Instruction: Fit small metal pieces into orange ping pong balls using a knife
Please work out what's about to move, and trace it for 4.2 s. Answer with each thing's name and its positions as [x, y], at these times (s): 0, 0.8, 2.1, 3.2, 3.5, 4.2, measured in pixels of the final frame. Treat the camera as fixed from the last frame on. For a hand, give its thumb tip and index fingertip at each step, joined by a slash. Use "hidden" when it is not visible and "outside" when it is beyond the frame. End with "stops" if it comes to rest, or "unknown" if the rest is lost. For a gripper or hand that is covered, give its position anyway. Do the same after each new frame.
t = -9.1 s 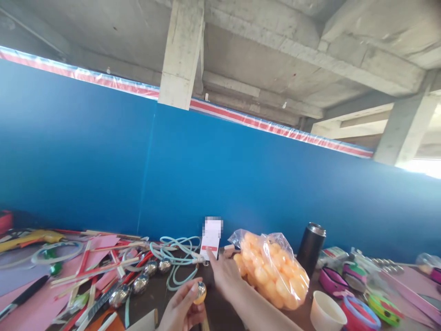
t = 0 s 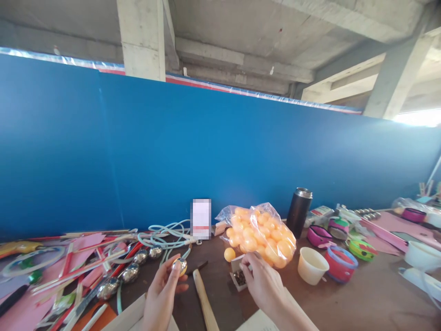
orange ping pong ball studded with metal tacks: [180, 268] [203, 279] [207, 291] [207, 293] stops
left hand: [182, 263]/[179, 256] [198, 276]/[204, 265] [206, 281]/[213, 279] [206, 282]/[215, 282] stops
right hand: [247, 264]/[246, 269] [221, 275]/[224, 287] [215, 287]/[216, 288] [214, 289]/[217, 291] stops

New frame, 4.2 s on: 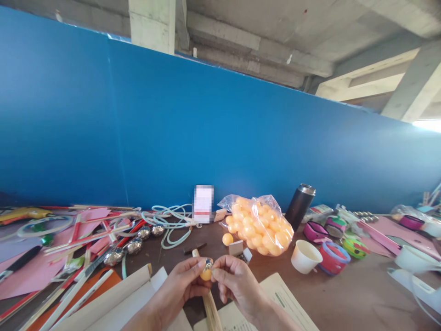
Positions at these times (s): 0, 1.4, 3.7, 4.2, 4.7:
orange ping pong ball studded with metal tacks: [206, 270] [206, 268] hidden [175, 242] [171, 243]
small wooden-handled hammer: [209, 304] [209, 304] hidden hidden [198, 272]

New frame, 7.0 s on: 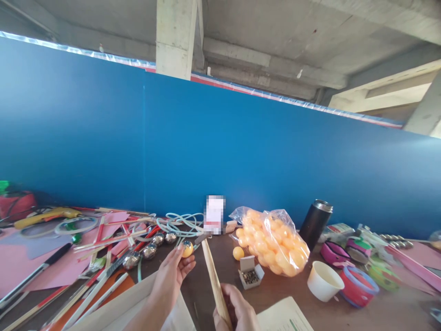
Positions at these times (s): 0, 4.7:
orange ping pong ball studded with metal tacks: [186, 248] [197, 267]
left hand: [184, 247]/[186, 246] [199, 265]/[199, 257]

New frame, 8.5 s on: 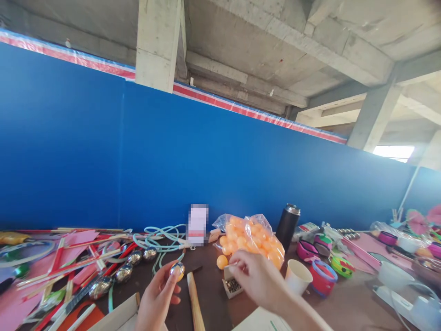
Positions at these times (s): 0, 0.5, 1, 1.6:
left hand: [179, 267]/[179, 262] [166, 266]/[170, 260] [167, 263]/[174, 259] [172, 264]/[177, 260]
right hand: [236, 263]/[233, 266] [215, 290]/[211, 293] [236, 279]/[235, 289] [234, 278]/[233, 284]

